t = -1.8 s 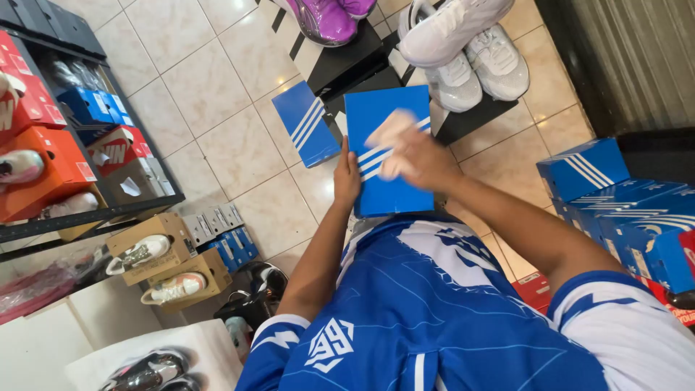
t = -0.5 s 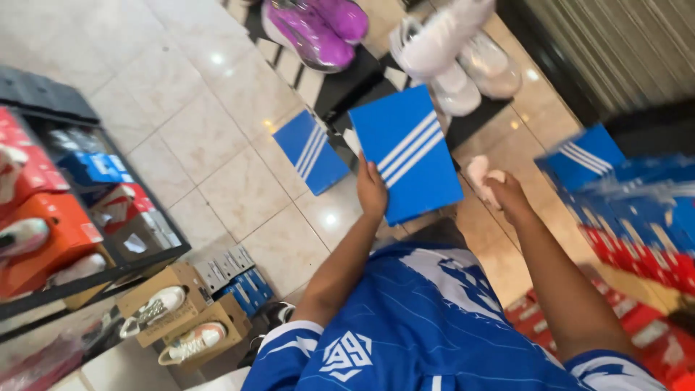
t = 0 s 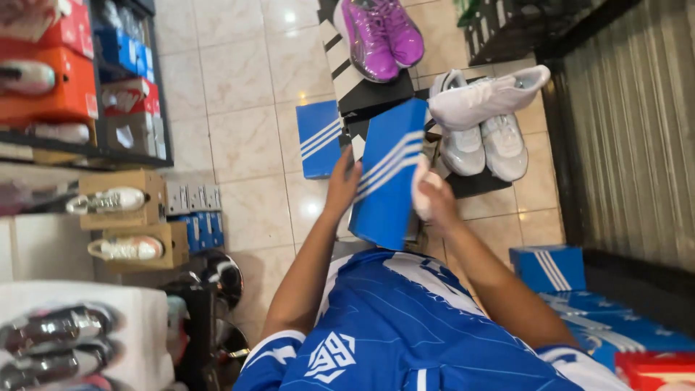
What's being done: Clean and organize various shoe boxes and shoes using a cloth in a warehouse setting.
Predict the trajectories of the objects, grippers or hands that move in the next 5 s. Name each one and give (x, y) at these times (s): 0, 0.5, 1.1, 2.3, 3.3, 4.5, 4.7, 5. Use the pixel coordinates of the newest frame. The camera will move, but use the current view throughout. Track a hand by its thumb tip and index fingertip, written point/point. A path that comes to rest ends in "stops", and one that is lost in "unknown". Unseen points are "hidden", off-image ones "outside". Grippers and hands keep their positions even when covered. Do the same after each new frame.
pale pink cloth: (424, 190) (338, 116) (308, 141) (418, 248) (539, 346) (504, 270) (513, 266) (499, 272)
blue shoe box with white stripes: (389, 176) (330, 166) (317, 158) (385, 171) (604, 278) (564, 264) (554, 266) (556, 271)
left hand: (363, 163)/(352, 146) (283, 172)/(280, 150) (288, 164)/(287, 143) (377, 184)/(348, 159) (547, 258)/(535, 235) (552, 251)/(543, 240) (546, 253)/(537, 240) (534, 245)/(532, 244)
right hand: (416, 181)/(421, 171) (330, 139)/(337, 112) (302, 166)/(298, 143) (422, 221)/(437, 220) (558, 324)/(564, 305) (515, 275)/(508, 269) (525, 276)/(518, 268) (507, 277)/(505, 274)

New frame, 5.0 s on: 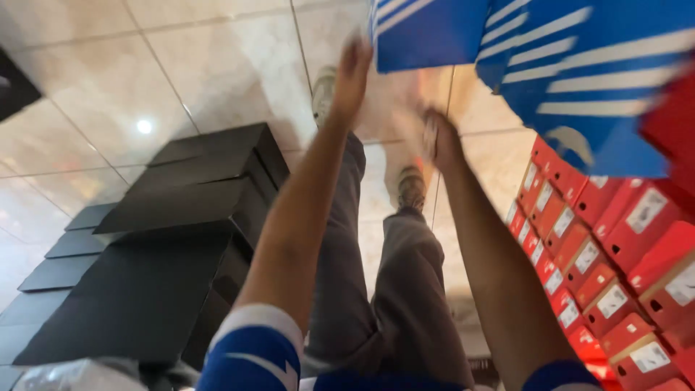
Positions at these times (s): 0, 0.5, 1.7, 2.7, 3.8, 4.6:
pale pink cloth: (419, 133) outside (277, 349) outside outside outside
blue shoe box with white stripes: hidden hidden (236, 340) outside outside outside
left hand: (367, 52)/(367, 38) outside/(403, 369) (263, 332)/(266, 318) outside outside outside
right hand: (435, 112)/(427, 114) outside/(405, 379) (275, 351)/(267, 342) outside outside outside

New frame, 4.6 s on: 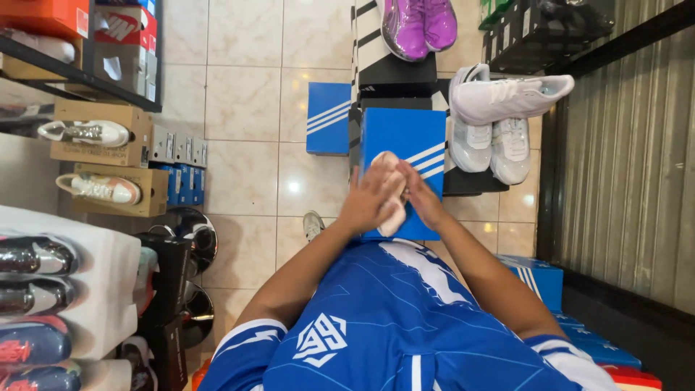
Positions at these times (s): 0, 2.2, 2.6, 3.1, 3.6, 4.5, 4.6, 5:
pale pink cloth: (389, 193) (387, 112) (406, 157) (415, 104) (437, 229) (446, 196) (443, 196) (416, 182)
blue shoe box with white stripes: (404, 172) (377, 171) (389, 163) (389, 172) (395, 165) (399, 170) (400, 168) (409, 167)
left hand: (397, 205)/(401, 177) (388, 98)/(380, 103) (382, 142)/(384, 132) (364, 134)/(348, 115) (367, 134)/(352, 116) (375, 132)/(361, 112) (375, 132)/(362, 113) (364, 132)/(359, 116)
right hand: (416, 175)/(402, 158) (389, 205)/(399, 174) (382, 188)/(390, 161) (415, 110)/(424, 98) (440, 221)/(438, 216) (447, 190)/(449, 190) (440, 179)/(435, 179) (423, 170)/(411, 182)

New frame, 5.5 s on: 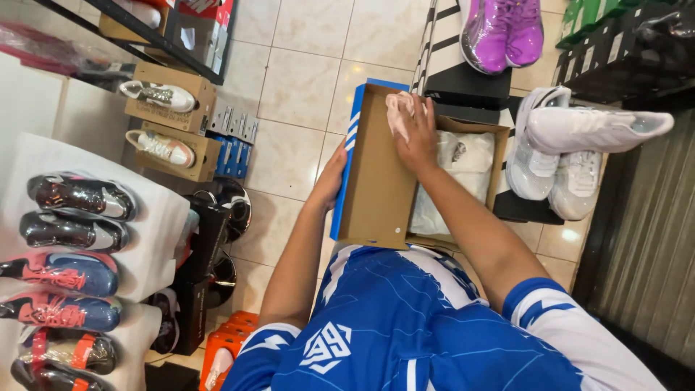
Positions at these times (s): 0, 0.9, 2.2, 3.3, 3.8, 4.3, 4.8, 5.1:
pale pink cloth: (400, 113) (398, 122) (463, 274) outside (510, 347) (527, 327) (532, 336) (551, 355)
blue shoe box with white stripes: (418, 168) (416, 171) (435, 189) (559, 351) (556, 325) (556, 326) (563, 328) (563, 328)
left hand: (345, 151)/(348, 136) (341, 150)/(348, 139) (423, 188)/(405, 168) (573, 361)/(574, 337) (562, 324)/(562, 311) (568, 323)/(562, 305) (564, 316)/(561, 306) (556, 338)/(551, 335)
right hand: (394, 134)/(397, 111) (392, 145)/(390, 122) (454, 253)/(456, 241) outside/(538, 384) (521, 350)/(516, 345) (536, 339)/(529, 334) (544, 347)/(537, 341) (563, 358)/(562, 355)

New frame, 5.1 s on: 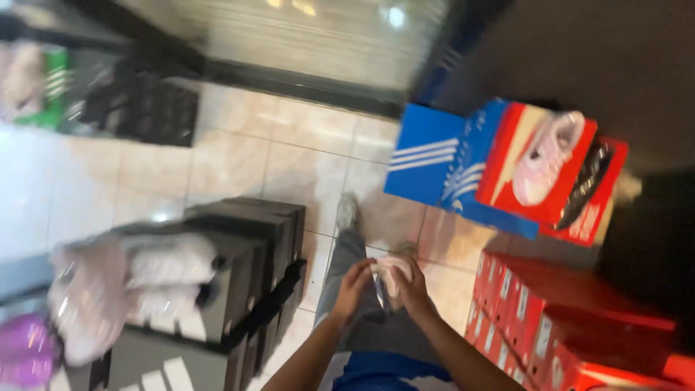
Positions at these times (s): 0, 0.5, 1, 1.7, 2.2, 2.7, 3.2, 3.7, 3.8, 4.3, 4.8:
pale pink cloth: (391, 276) outside outside (233, 362) (232, 374) outside outside outside outside outside outside
blue shoe box with white stripes: (184, 356) (184, 356) (184, 356) (179, 345) (182, 351) outside outside outside outside outside outside
left hand: (368, 271)/(373, 261) outside outside (180, 347)/(165, 347) (177, 343)/(166, 343) outside outside outside outside outside outside
right hand: (390, 268)/(392, 259) outside outside (221, 344)/(229, 353) (220, 360)/(232, 361) outside outside outside outside outside outside

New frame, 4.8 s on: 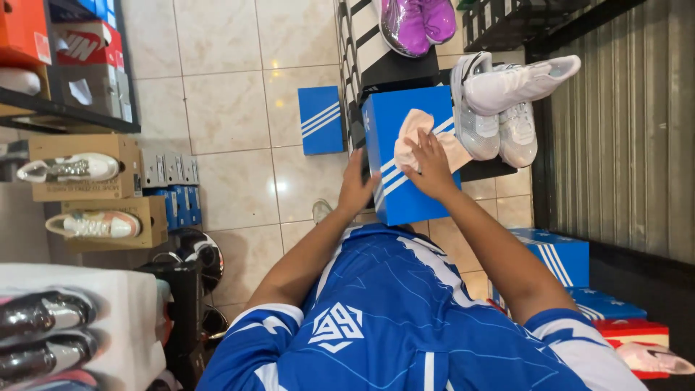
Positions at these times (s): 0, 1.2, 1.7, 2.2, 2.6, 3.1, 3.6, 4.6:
pale pink cloth: (424, 141) (375, 99) (382, 199) (412, 186) (381, 100) (375, 96) (393, 138) (453, 172)
blue shoe box with white stripes: (413, 155) (419, 149) (439, 152) (435, 153) (424, 149) (418, 154) (427, 151) (419, 146)
left hand: (381, 176)/(369, 153) (371, 118)/(373, 111) (394, 215)/(376, 205) (387, 163)/(369, 148) (399, 160)/(376, 148) (392, 158)/(372, 150) (391, 164)/(371, 152) (389, 157)/(366, 151)
right hand: (400, 168)/(402, 141) (408, 182)/(433, 147) (427, 185)/(444, 143) (420, 200)/(406, 180) (393, 117)/(382, 103) (377, 90)/(385, 96) (394, 149)/(385, 138) (458, 166)/(451, 176)

